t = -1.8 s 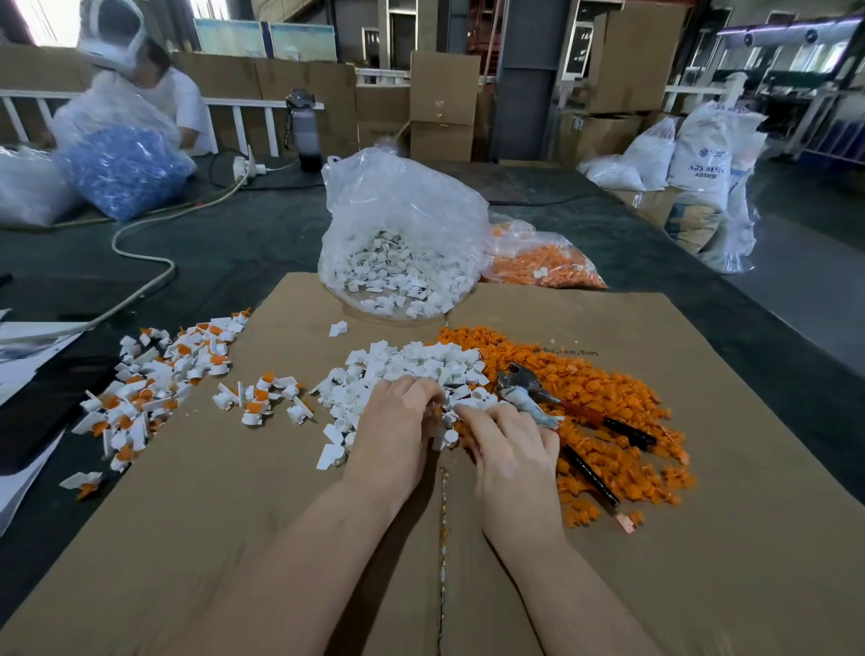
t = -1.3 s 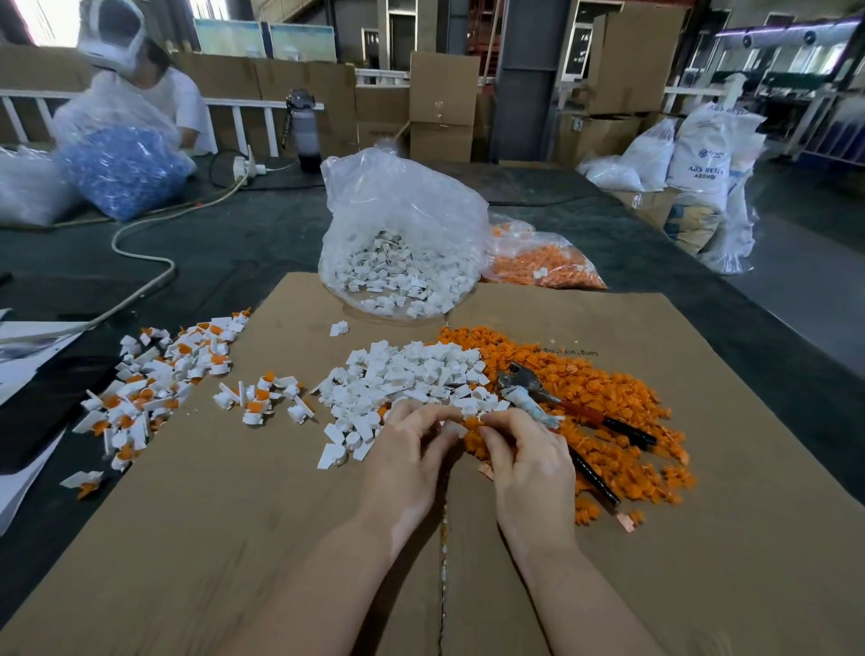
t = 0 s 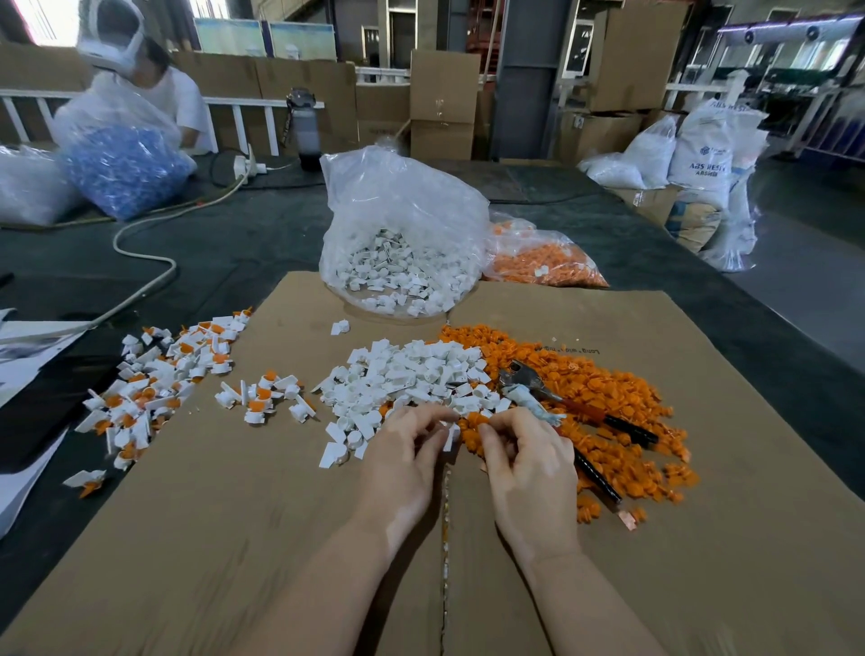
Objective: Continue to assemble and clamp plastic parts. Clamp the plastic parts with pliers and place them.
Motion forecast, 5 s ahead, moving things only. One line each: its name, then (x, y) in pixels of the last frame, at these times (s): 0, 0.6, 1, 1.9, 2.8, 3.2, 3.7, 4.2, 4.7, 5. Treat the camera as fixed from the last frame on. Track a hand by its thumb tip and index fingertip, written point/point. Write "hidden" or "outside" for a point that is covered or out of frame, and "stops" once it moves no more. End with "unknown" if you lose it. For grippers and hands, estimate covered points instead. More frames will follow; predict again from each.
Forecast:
pliers with red and black handles: (558, 415) (558, 415) (558, 415) (558, 415) (554, 411) (540, 400) (488, 421) (490, 422) (555, 412) (560, 415)
small white plastic part: (449, 436) (441, 423) (446, 427) (443, 428) (440, 419) (440, 403) (425, 375) (420, 380) (448, 418) (453, 430)
small orange plastic cap: (476, 421) (465, 428) (464, 435) (457, 437) (454, 427) (447, 407) (449, 415) (452, 423) (454, 431) (457, 442)
left hand: (446, 426)/(465, 416) (445, 423)/(448, 409) (448, 432)/(454, 427) (445, 429)/(456, 420) (448, 422)/(448, 411) (444, 404)/(440, 395) (425, 376)/(423, 374) (426, 377)/(424, 373) (437, 413)/(445, 387) (449, 440)/(463, 405)
right hand: (480, 428)/(484, 438) (467, 438)/(473, 447) (464, 450)/(477, 462) (458, 444)/(451, 425) (548, 429)/(577, 395) (526, 401)/(557, 404) (476, 429)/(489, 451) (466, 424)/(497, 441) (527, 417)/(567, 387) (467, 444)/(467, 440)

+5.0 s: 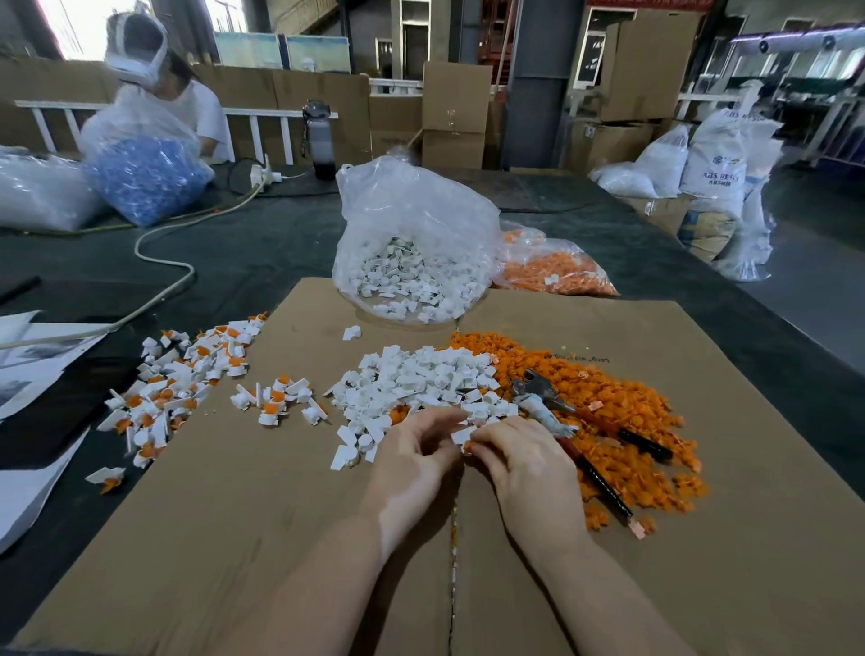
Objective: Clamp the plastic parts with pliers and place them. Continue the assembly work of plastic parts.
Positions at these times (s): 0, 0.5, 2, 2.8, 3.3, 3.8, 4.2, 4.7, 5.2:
small white plastic part: hidden hidden hidden (473, 461) (475, 459) (465, 432) (462, 433) (462, 437) (454, 428)
left hand: (458, 446)/(472, 411) (469, 444)/(470, 424) (429, 410)/(429, 403) (474, 439)/(476, 428) (475, 444)/(482, 434) (460, 428)/(473, 418) (463, 435)/(468, 427) (464, 442)/(467, 435) (455, 435)/(462, 417)
right hand: (476, 450)/(476, 446) (476, 447)/(481, 439) (490, 459)/(503, 454) (487, 454)/(497, 446) (498, 440)/(497, 427) (487, 440)/(486, 432) (488, 442)/(487, 436) (485, 448)/(486, 451) (482, 438)/(489, 418)

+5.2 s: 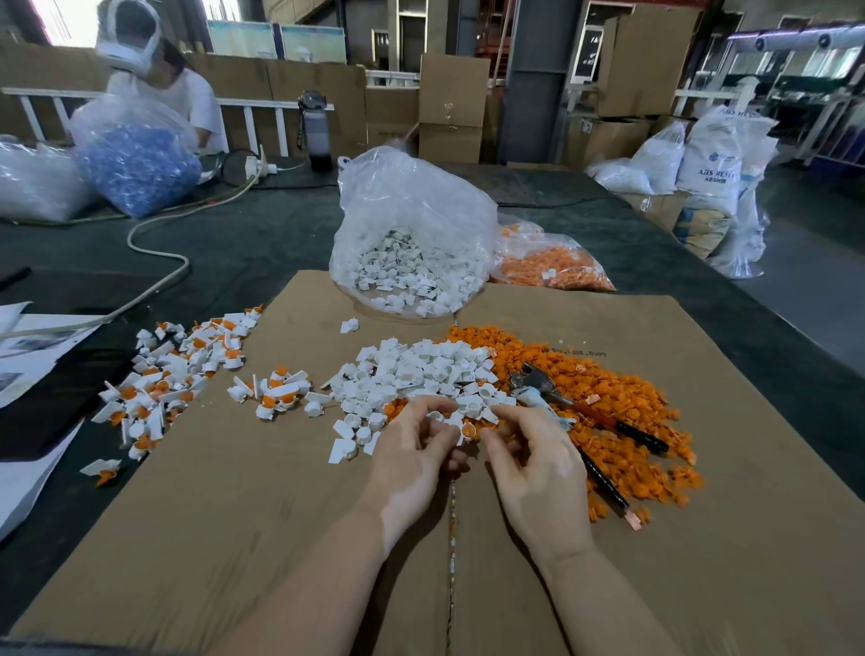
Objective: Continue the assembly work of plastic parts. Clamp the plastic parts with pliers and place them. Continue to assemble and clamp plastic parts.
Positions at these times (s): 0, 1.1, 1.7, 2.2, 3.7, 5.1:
pliers with red and black handles: (569, 417) (569, 417) (565, 416) (547, 395) (557, 415) (565, 416)
small white plastic part: (453, 421) (455, 425) (463, 416) (452, 387) (460, 423) (443, 417)
small orange plastic cap: (468, 430) hidden (470, 424) (462, 390) (464, 433) (447, 410)
left hand: (454, 427)/(461, 409) (468, 428)/(470, 419) (464, 416)/(462, 407) (459, 387)/(455, 376) (451, 412)/(471, 398) (433, 422)/(445, 397)
right hand: (481, 430)/(488, 410) (475, 442)/(468, 418) (553, 428)/(590, 401) (533, 387)/(549, 404) (536, 417)/(571, 395) (479, 455)/(478, 445)

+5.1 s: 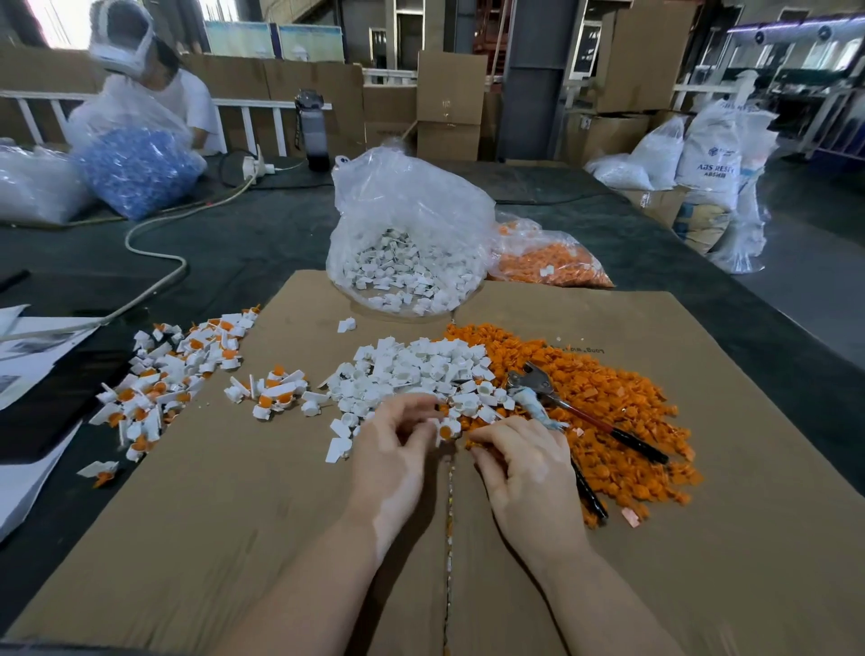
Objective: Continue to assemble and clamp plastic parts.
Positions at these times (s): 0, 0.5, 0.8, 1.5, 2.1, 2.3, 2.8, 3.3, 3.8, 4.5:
small white plastic part: (439, 415) (295, 386) hidden hidden hidden hidden hidden hidden hidden hidden
left hand: (429, 420)/(441, 395) (282, 383)/(294, 363) (331, 407)/(336, 416) (446, 410)/(447, 416) (463, 441)/(462, 416) (465, 426)/(463, 424) (470, 435)/(469, 431) (472, 439)/(478, 439) (458, 431)/(463, 428) (460, 431)/(466, 420)
right hand: (476, 453)/(475, 443) (490, 455)/(481, 445) (491, 450)/(486, 443) (482, 449)/(496, 453) (491, 440)/(492, 431) (484, 441)/(491, 443) (483, 451)/(496, 464) (481, 456)/(499, 467) (470, 445)/(478, 433) (471, 448)/(470, 425)

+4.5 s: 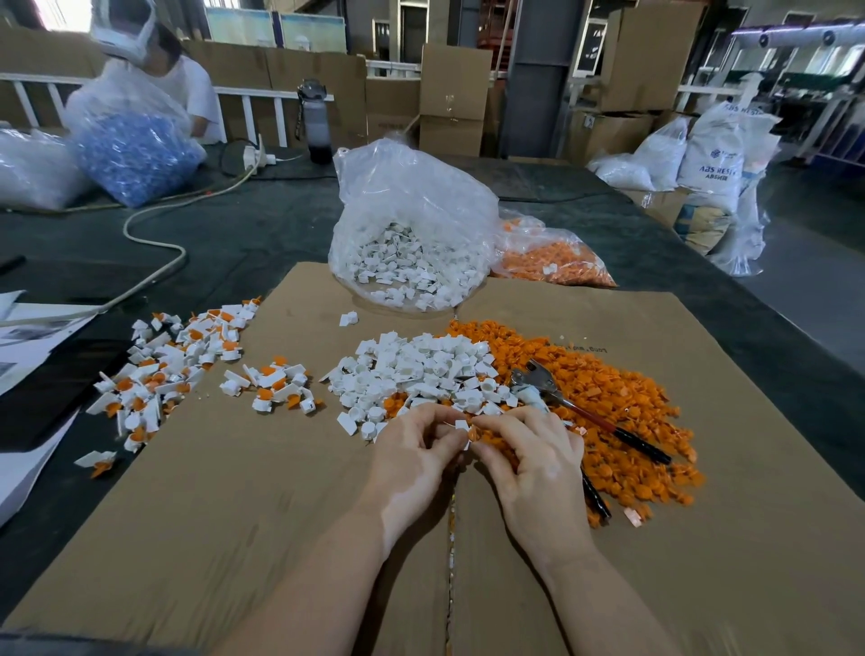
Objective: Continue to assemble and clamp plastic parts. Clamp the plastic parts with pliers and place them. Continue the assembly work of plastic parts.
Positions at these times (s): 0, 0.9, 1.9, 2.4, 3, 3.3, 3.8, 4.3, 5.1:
pliers with red and black handles: (565, 410) (564, 416) (502, 405) (555, 404) (571, 412) stops
small white plastic part: (462, 426) (464, 411) (436, 362) (446, 396) (461, 422) (460, 430) (463, 435) (424, 421) hidden
small orange plastic cap: (472, 434) (471, 419) (457, 412) (450, 408) (462, 434) (467, 434) hidden hidden hidden
left hand: (463, 428)/(470, 417) (470, 413)/(466, 410) (437, 372)/(435, 369) (444, 395)/(450, 385) (450, 412)/(465, 403) (454, 416)/(470, 407) (474, 455)/(484, 413) (445, 417)/(452, 405) (346, 392)/(344, 384)
right hand: (474, 445)/(474, 422) (540, 429)/(580, 414) (486, 403)/(518, 445) (526, 395)/(556, 400) (497, 436)/(499, 419) (467, 447)/(466, 426) (472, 442)/(474, 444) (485, 428)/(490, 418) (505, 443)/(506, 436)

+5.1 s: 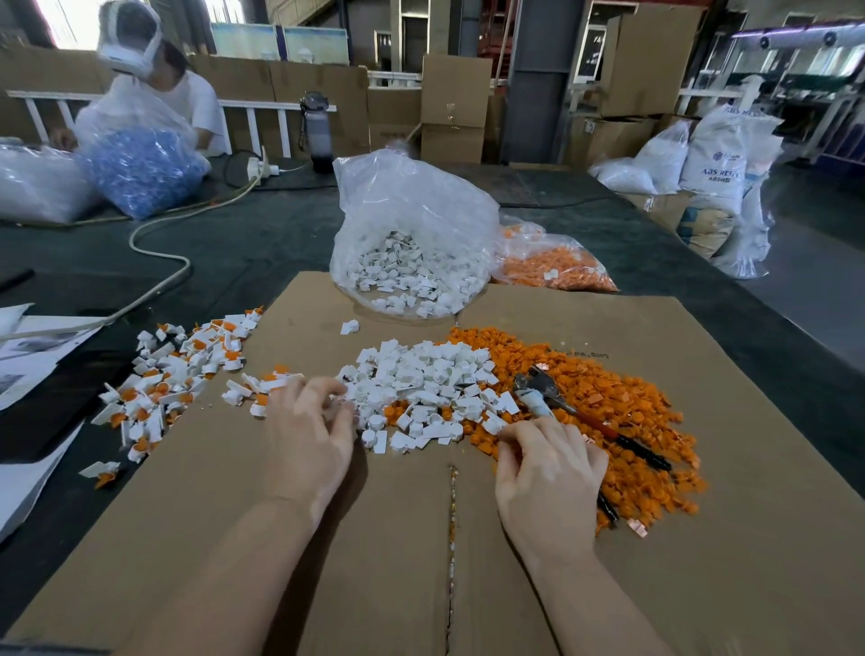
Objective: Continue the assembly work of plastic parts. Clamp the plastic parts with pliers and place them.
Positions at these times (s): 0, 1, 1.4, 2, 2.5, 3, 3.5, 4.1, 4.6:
pliers with red and black handles: (570, 415) (570, 415) (570, 415) (570, 415) (570, 415) (570, 415) (570, 415) (569, 412) (511, 412)
small white plastic part: hidden (467, 431) (470, 433) (469, 437) (463, 432) (463, 433) (461, 423) (454, 405) (437, 372)
small orange plastic cap: hidden hidden (487, 435) (480, 442) (475, 438) (473, 440) (473, 432) (464, 410) (445, 376)
left hand: (347, 400)/(344, 392) (471, 430)/(472, 406) (467, 436)/(472, 431) (466, 442)/(469, 443) (462, 434)/(471, 434) (462, 434)/(473, 429) (468, 426)/(465, 425) (463, 401)/(463, 408) (442, 378)/(440, 381)
right hand: (506, 451)/(506, 444) (505, 443)/(499, 421) (493, 441)/(489, 435) (481, 458)/(495, 472) (471, 457)/(481, 461) (476, 450)/(470, 425) (507, 421)/(526, 394) (552, 412)/(585, 409) (508, 412)/(524, 443)

